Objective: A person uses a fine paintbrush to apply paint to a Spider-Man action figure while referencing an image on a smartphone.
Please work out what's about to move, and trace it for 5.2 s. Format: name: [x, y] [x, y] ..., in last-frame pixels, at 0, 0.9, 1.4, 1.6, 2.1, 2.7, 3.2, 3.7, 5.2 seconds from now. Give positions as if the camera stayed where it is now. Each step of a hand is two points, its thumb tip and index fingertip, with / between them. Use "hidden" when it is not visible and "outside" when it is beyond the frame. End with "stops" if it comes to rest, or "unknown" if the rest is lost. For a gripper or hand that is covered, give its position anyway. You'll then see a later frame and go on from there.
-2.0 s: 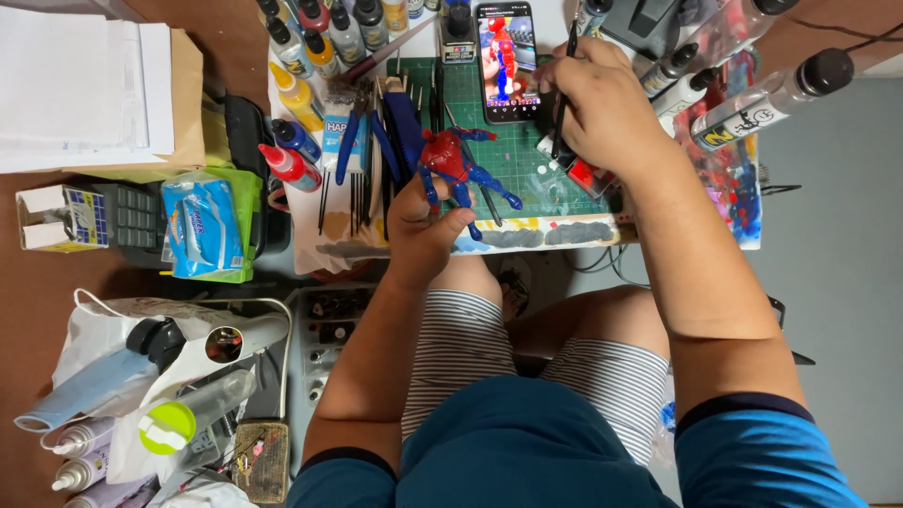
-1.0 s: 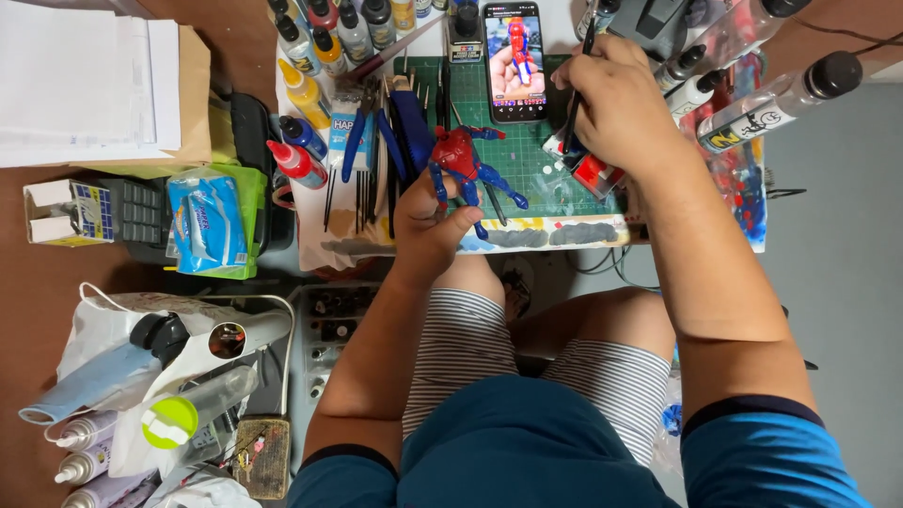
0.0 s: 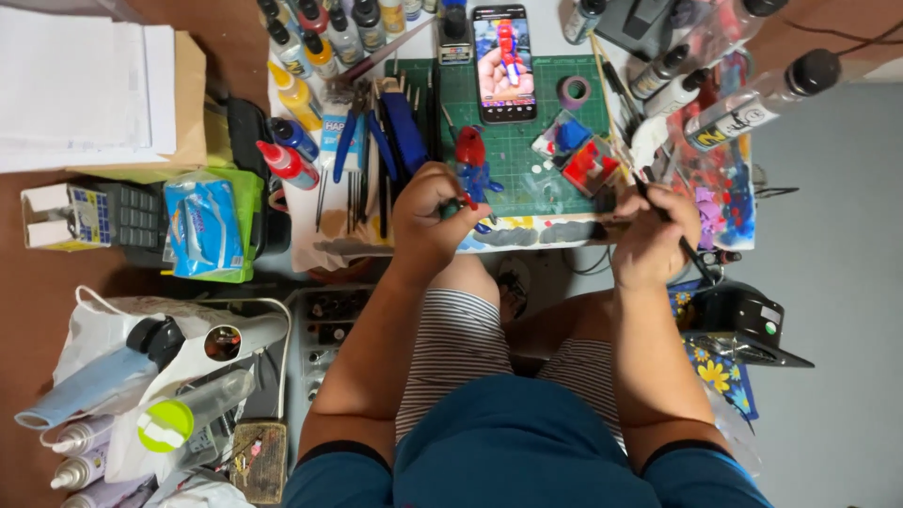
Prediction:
red and blue Spider-Man action figure: [473, 169] [512, 140] [506, 142] [505, 143] [535, 192] [561, 254] stops
fine black-handled paintbrush: [663, 216] [654, 178] [652, 178] [655, 181] [723, 291] [691, 381] [679, 381] [673, 379] [672, 375]
left hand: [493, 206]/[464, 211] [527, 183]/[503, 183] [524, 186]/[499, 187] [523, 185]/[497, 188] [548, 241]/[526, 239] [564, 294]/[543, 291] stops
right hand: [684, 232]/[654, 196] [629, 168]/[623, 173] [627, 167]/[623, 169] [628, 169]/[623, 174] [684, 276]/[687, 262] [646, 345]/[642, 336] [633, 346]/[631, 334] [630, 342]/[625, 331] [627, 338]/[623, 325]

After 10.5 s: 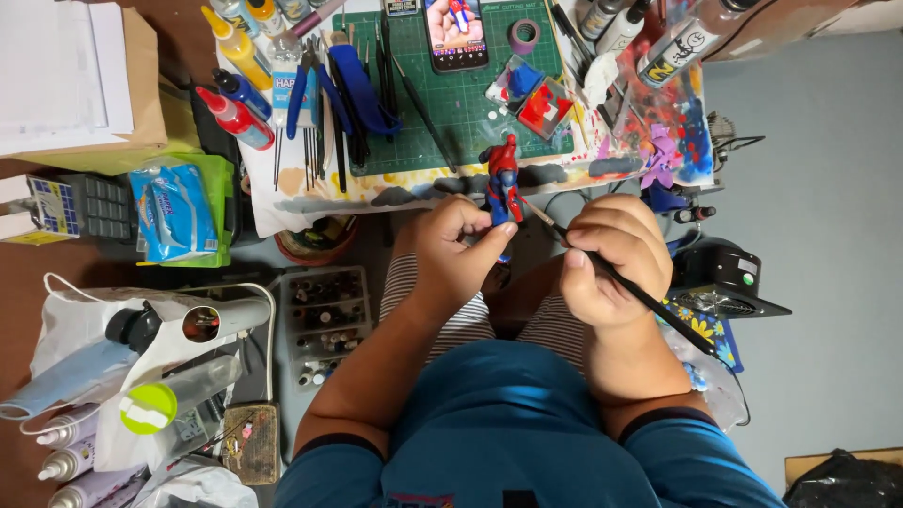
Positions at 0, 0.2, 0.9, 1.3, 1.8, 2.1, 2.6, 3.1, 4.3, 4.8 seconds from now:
right hand: [571, 243]/[568, 239] [566, 240]/[564, 235] [566, 239]/[562, 234] [565, 236]/[563, 233] [565, 239]/[560, 235] [565, 241]/[561, 238] [562, 243]/[556, 239] [566, 240]/[563, 237] [588, 248]/[587, 244] [571, 241]/[569, 237]

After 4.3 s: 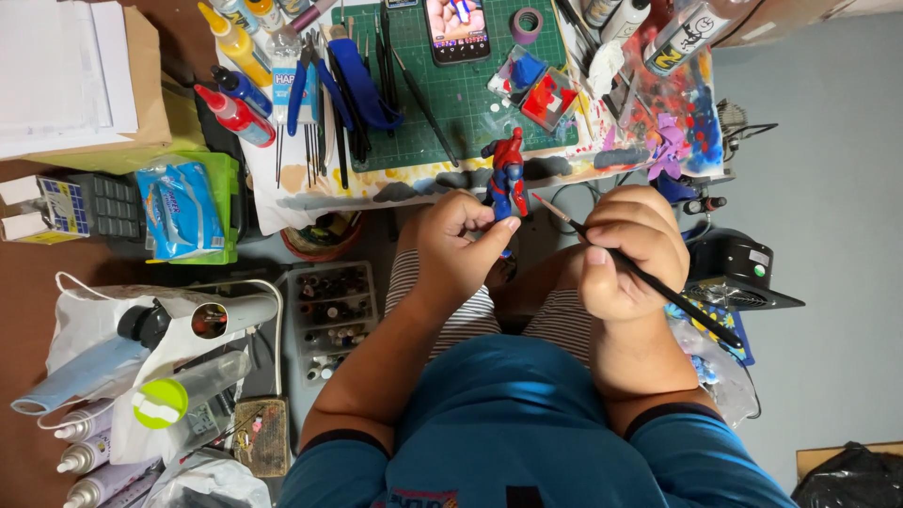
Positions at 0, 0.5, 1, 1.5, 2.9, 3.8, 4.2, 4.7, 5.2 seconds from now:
fine black-handled paintbrush: [638, 271] [620, 271] [619, 268] [619, 273] [608, 114] [630, 259] stops
left hand: [513, 220]/[493, 223] [514, 220]/[493, 223] [515, 223]/[494, 225] [513, 223]/[493, 225] [501, 220]/[476, 234] [512, 222]/[494, 220] stops
right hand: [592, 241]/[591, 238] [574, 235]/[572, 231] [572, 233]/[570, 229] [573, 237]/[570, 233] [581, 113]/[576, 109] [583, 235]/[586, 228] [580, 229]/[582, 225] stops

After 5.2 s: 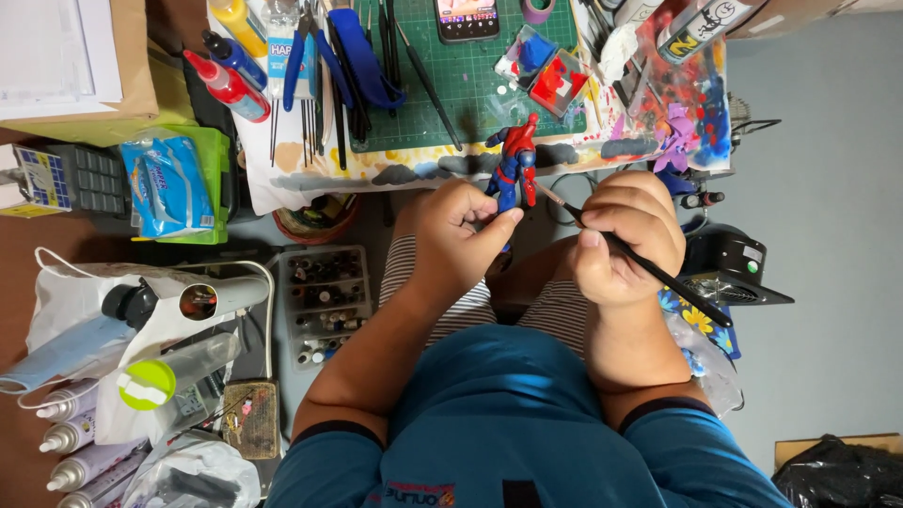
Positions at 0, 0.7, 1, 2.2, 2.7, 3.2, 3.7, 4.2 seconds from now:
fine black-handled paintbrush: [634, 254] [631, 254] [629, 255] [638, 257] [625, 257] [614, 255] stops
left hand: [512, 210]/[494, 210] [514, 213]/[495, 208] [513, 213]/[494, 209] [499, 201]/[481, 211] [488, 196]/[467, 209] [491, 197]/[471, 208] stops

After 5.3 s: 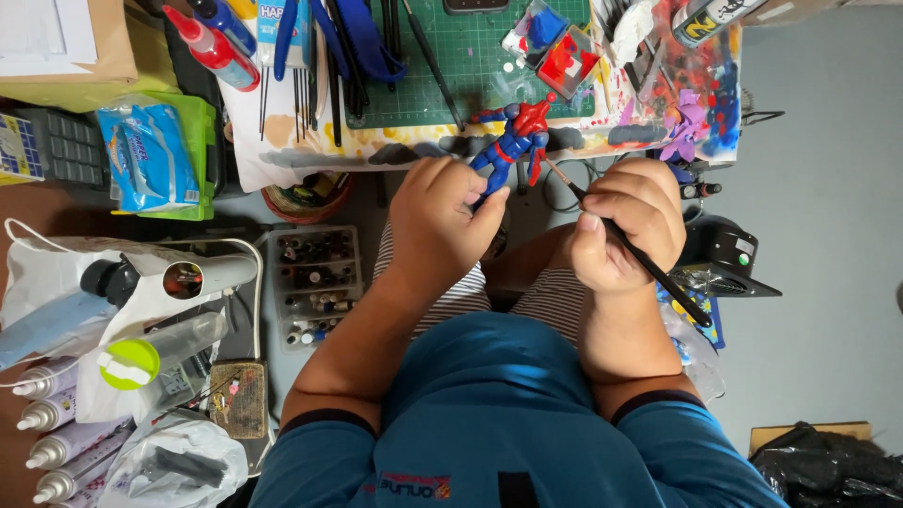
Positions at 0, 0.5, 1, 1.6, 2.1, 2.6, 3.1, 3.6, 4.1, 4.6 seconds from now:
red and blue Spider-Man action figure: [509, 145] [510, 145] [509, 145] [507, 145] [498, 143] [499, 136] [507, 134] [505, 138] [494, 132] [471, 131]
fine black-handled paintbrush: [626, 243] [630, 251] [627, 248] [640, 252] [704, 224] [681, 228] [641, 248] [656, 243] [687, 235] [672, 227]
left hand: [498, 185]/[477, 197] [500, 186]/[478, 199] [499, 185]/[477, 198] [498, 183]/[475, 198] [492, 187]/[469, 202] [485, 171]/[464, 193] [494, 169]/[471, 183] [496, 173]/[469, 188] [494, 176]/[471, 184] [478, 170]/[454, 175]
right hand: [585, 209]/[584, 204] [585, 215]/[582, 210] [583, 215]/[580, 212] [592, 227]/[596, 216] [680, 207]/[678, 196] [655, 211]/[656, 198] [604, 220]/[606, 212] [624, 223]/[620, 211] [655, 214]/[653, 202] [644, 207]/[647, 196]

